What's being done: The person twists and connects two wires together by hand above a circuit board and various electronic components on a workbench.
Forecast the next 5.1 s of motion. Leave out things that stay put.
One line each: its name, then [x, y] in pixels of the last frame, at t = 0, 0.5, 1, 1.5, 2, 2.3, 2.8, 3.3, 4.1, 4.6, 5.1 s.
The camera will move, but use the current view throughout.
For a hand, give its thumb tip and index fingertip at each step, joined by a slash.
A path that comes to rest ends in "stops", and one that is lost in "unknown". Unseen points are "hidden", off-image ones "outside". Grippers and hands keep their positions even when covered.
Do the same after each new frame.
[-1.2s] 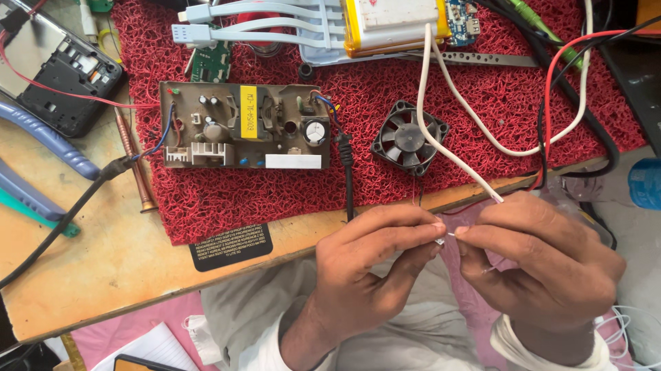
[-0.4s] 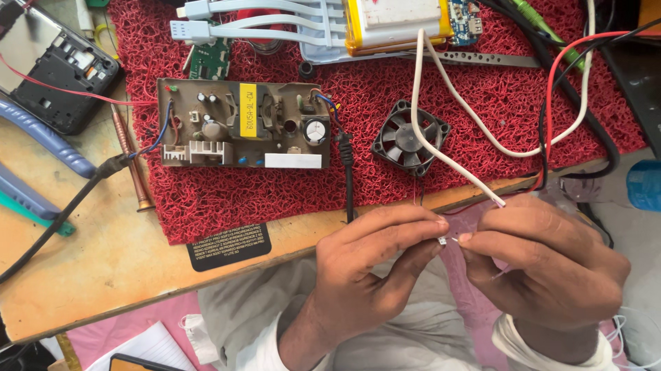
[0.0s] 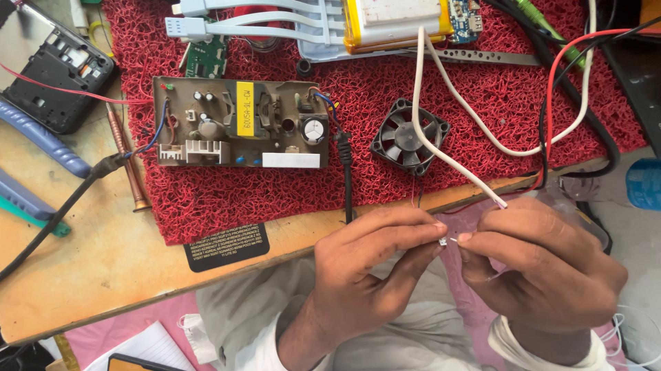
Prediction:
white cable with thin stripped wires: [446, 159] [437, 163] [428, 162] [421, 167] [423, 170] [422, 170] [423, 170] [426, 169] [426, 171] [418, 167] [420, 167]
thin fan lead with small white connector: [443, 241] [443, 241] [446, 254] [451, 259] [448, 250] [448, 248] [449, 247] hidden hidden hidden hidden
left hand: [436, 247]/[437, 228] [437, 245]/[437, 229] [443, 264]/[438, 243] [452, 270]/[446, 251] [443, 257]/[458, 218] [446, 257]/[458, 216] [446, 252]/[449, 226] [444, 252]/[442, 237] [443, 248]/[430, 247] [445, 253]/[426, 256] [444, 252]/[425, 256]
right hand: [462, 233]/[473, 230] [457, 235]/[471, 232] [455, 244]/[470, 237] [468, 256]/[471, 235] [471, 249]/[475, 234] [468, 247]/[469, 234] [466, 247]/[467, 234] [464, 257]/[469, 238] [467, 267]/[460, 242] [461, 248]/[477, 219] [482, 247]/[497, 212]

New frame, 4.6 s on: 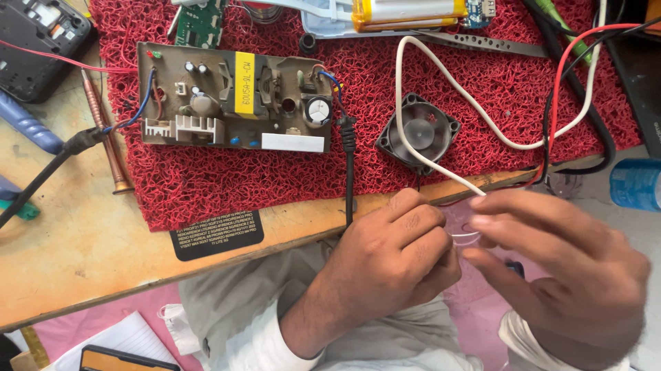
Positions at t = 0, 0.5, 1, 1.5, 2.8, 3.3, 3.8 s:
white cable with thin stripped wires: [426, 161] [428, 162] [429, 161] [433, 157] [433, 156] [410, 160] [403, 161]
left hand: [449, 250]/[432, 253] [448, 249]/[432, 253] [452, 263]/[437, 250] [447, 250]/[440, 237] [455, 252]/[441, 242] [446, 260]/[433, 244] [439, 257]/[424, 246]
right hand: [466, 245]/[486, 216] [485, 244]/[501, 210] [457, 254]/[470, 228] [455, 244]/[474, 231] [453, 242]/[471, 230] [439, 248]/[457, 235] [434, 250]/[449, 235]

